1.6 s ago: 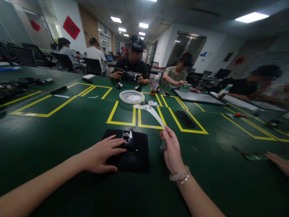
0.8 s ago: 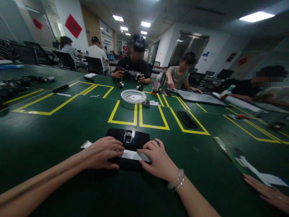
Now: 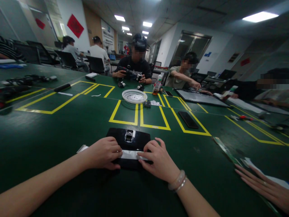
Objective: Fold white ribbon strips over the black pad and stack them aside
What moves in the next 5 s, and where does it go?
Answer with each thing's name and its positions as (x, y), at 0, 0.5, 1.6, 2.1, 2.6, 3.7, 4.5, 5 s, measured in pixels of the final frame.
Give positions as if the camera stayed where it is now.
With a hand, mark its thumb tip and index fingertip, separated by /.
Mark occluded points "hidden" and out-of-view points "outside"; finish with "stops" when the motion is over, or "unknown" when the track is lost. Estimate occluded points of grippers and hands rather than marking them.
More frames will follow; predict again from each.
glossy black rectangular pad: (128, 147) (128, 148) (85, 119) (34, 121) (34, 121) (34, 121) (58, 119) (68, 118)
white flat ribbon strip: (122, 154) (121, 154) (87, 123) (49, 117) (54, 117) (126, 147) (136, 134) (148, 125)
left hand: (118, 165)/(121, 156) (120, 170)/(130, 146) (91, 126)/(91, 117) (61, 117)/(57, 124) (62, 122)/(62, 127) (120, 156)/(129, 158) unknown
right hand: (141, 160)/(138, 156) (141, 162)/(137, 159) (146, 151)/(144, 151) (148, 149)/(146, 150) (147, 150)/(145, 151) (143, 156)/(139, 145) (147, 147)/(146, 138) (160, 132)/(156, 134)

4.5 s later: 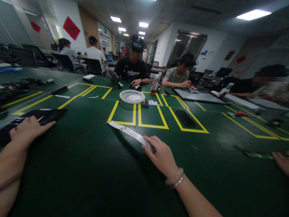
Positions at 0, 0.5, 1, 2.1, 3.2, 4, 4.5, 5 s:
glossy black rectangular pad: (54, 121) (65, 120) (121, 146) (126, 145) (125, 145) (91, 122) (56, 118) (37, 122)
white flat ribbon strip: (133, 134) (145, 124) (162, 117) (120, 150) (118, 151) (92, 128) (62, 122) (50, 120)
right hand: (144, 146)/(143, 138) (157, 131)/(153, 133) (165, 129)/(161, 130) (142, 155)/(136, 153) (139, 157)/(135, 149) (143, 153)/(138, 147) (143, 154)/(138, 150) (142, 154)/(138, 151)

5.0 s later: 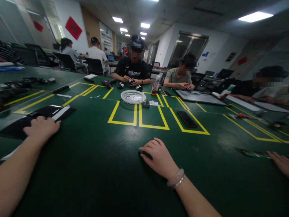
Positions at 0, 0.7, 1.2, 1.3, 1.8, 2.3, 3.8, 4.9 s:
glossy black rectangular pad: (39, 120) (39, 120) (39, 120) (39, 120) (40, 119) (61, 120) (124, 145) (124, 145)
white flat ribbon strip: (52, 119) (101, 126) (126, 136) (134, 125) (161, 121) (165, 126) (118, 153) (117, 151)
left hand: (61, 118)/(54, 127) (100, 129)/(105, 122) (111, 139)/(116, 128) (98, 125)/(99, 117) (59, 121)/(44, 122) (73, 122)/(66, 116) (120, 163)/(127, 153) (119, 163)/(129, 141)
right hand: (143, 155)/(139, 151) (143, 156)/(138, 148) (143, 148)/(144, 144) (151, 138)/(151, 137) (164, 131)/(162, 131) (164, 132)/(162, 134) (140, 158)/(135, 155) (142, 154)/(137, 143)

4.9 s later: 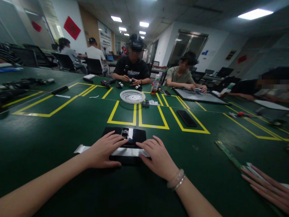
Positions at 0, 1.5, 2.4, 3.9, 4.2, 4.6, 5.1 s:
glossy black rectangular pad: (123, 145) (29, 122) (29, 123) hidden (49, 118) (122, 140) (127, 149)
white flat ribbon strip: (116, 151) (43, 121) (46, 121) (166, 119) (167, 126) (167, 127) (166, 117)
left hand: (119, 163)/(129, 141) (58, 122)/(41, 125) (55, 122)/(53, 123) unknown
right hand: (141, 154)/(136, 144) (144, 152)/(139, 146) (144, 152)/(138, 146) (167, 132)/(163, 130) (167, 133)/(163, 131) (167, 131)/(163, 131) (164, 131)/(164, 124)

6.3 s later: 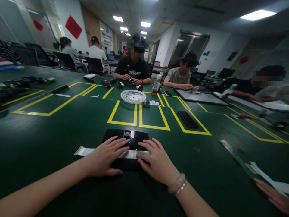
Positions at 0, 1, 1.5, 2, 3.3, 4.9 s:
glossy black rectangular pad: (126, 148) (38, 119) (41, 119) (43, 119) (66, 116) (122, 144)
white flat ribbon strip: (118, 154) (48, 118) (51, 119) (80, 117) (171, 127) (120, 151)
left hand: (120, 171)/(131, 149) (61, 120)/(47, 117) (63, 121)/(47, 119) (81, 119)/(79, 113) (73, 119)/(63, 114) (120, 161)/(128, 146)
right hand: (140, 160)/(136, 157) (149, 147)/(143, 141) (150, 147)/(143, 141) (147, 151)/(142, 146) (172, 132)/(169, 131) (143, 156)/(135, 150)

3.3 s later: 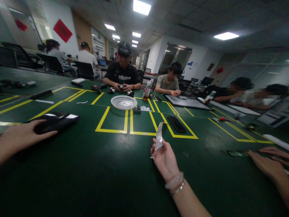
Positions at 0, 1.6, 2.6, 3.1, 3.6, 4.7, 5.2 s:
glossy black rectangular pad: (45, 125) (109, 155) hidden hidden (13, 128) hidden (80, 127)
white flat ribbon strip: (159, 134) (107, 163) hidden hidden (54, 128) (155, 127) (159, 131)
left hand: (54, 128)/(42, 123) (107, 175)/(116, 156) unknown
right hand: (161, 139)/(158, 138) (132, 166)/(123, 160) (138, 157)/(131, 153) (138, 158)/(131, 154) (137, 158)/(131, 153) (160, 138)/(158, 137) (160, 141)/(159, 138)

